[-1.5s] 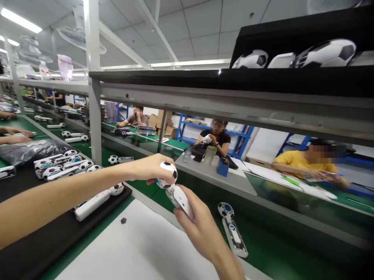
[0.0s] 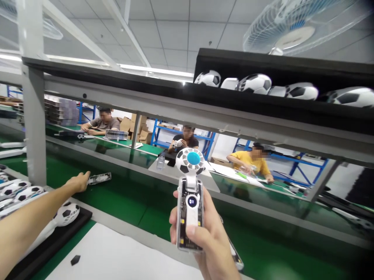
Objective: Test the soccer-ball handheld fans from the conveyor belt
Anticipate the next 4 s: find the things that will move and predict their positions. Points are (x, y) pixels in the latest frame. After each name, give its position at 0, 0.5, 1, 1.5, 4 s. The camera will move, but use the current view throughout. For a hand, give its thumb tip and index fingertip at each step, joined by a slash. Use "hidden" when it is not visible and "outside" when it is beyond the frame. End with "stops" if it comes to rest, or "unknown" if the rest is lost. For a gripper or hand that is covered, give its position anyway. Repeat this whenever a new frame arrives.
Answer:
soccer-ball handheld fan: (191, 200) (205, 205) (218, 209) (223, 212) (192, 225)
soccer-ball handheld fan: (96, 180) (118, 184) (145, 189) (149, 199) (147, 204)
right hand: (186, 219)/(189, 184) (208, 221)/(203, 181) (219, 223)/(211, 183) (226, 204)/(211, 192) (189, 218)/(192, 217)

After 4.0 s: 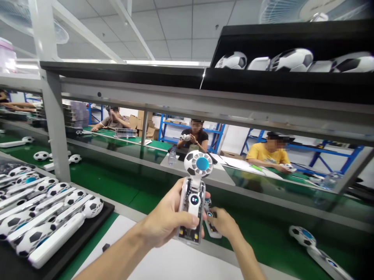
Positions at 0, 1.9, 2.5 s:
soccer-ball handheld fan: (212, 218) hidden (248, 230)
soccer-ball handheld fan: (193, 198) (160, 218) (191, 204)
left hand: (205, 223)/(200, 190) (162, 176)/(157, 187) (182, 216)/(183, 208)
right hand: (208, 212)/(210, 210) (224, 197)/(218, 197) (189, 204)/(190, 189)

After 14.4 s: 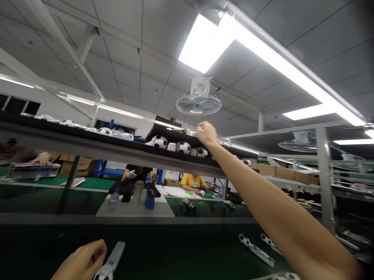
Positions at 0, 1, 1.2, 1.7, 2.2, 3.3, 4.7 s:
soccer-ball handheld fan: (111, 262) (143, 248) (147, 245) (144, 242) (146, 235) (149, 234) (151, 233)
soccer-ball handheld fan: hidden outside outside (16, 265) (63, 258) (122, 234) (121, 236)
left hand: (107, 254)/(105, 263) (40, 262)/(31, 261) (19, 278)/(8, 268) outside/(4, 275) (62, 266)/(55, 265) (124, 256)/(121, 219) (125, 254)/(128, 231)
right hand: (197, 124)/(197, 123) (140, 236)/(144, 233) (142, 241)/(146, 241) (139, 243)/(143, 240) (143, 239)/(143, 227) (145, 245)/(150, 216) (147, 242)/(149, 216)

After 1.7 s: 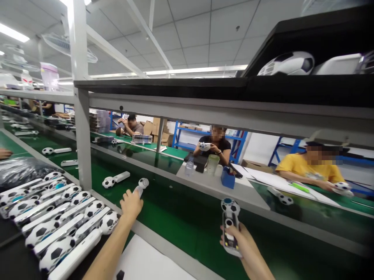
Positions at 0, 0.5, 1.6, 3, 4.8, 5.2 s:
soccer-ball handheld fan: (231, 226) (239, 224) (264, 238) (270, 240) hidden (269, 237)
soccer-ball handheld fan: (138, 191) (159, 199) (224, 227) (221, 229) (194, 210) (174, 204)
left hand: (140, 200)/(135, 193) (159, 204)/(156, 201) (228, 260)/(208, 193) (228, 255)/(222, 215) (198, 204)/(193, 196) (183, 193)/(174, 189)
right hand: (224, 224)/(227, 222) (236, 228)/(231, 211) (260, 257)/(252, 206) (266, 255)/(250, 206) unknown

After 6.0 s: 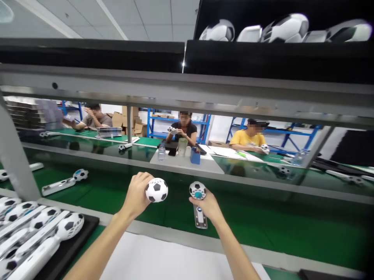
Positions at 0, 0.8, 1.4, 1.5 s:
soccer-ball handheld fan: (199, 204) (207, 206) (214, 203) (214, 203)
soccer-ball handheld fan: (153, 189) (138, 190) (143, 193) (143, 193)
soccer-ball handheld fan: (95, 181) (95, 181) (157, 202) (152, 205)
left hand: (154, 190)/(157, 185) (142, 191)/(138, 190) (163, 215)/(168, 202) (163, 207)/(167, 196)
right hand: (193, 193)/(196, 191) (200, 200)/(203, 198) (189, 203)/(189, 196) (185, 206)/(183, 193)

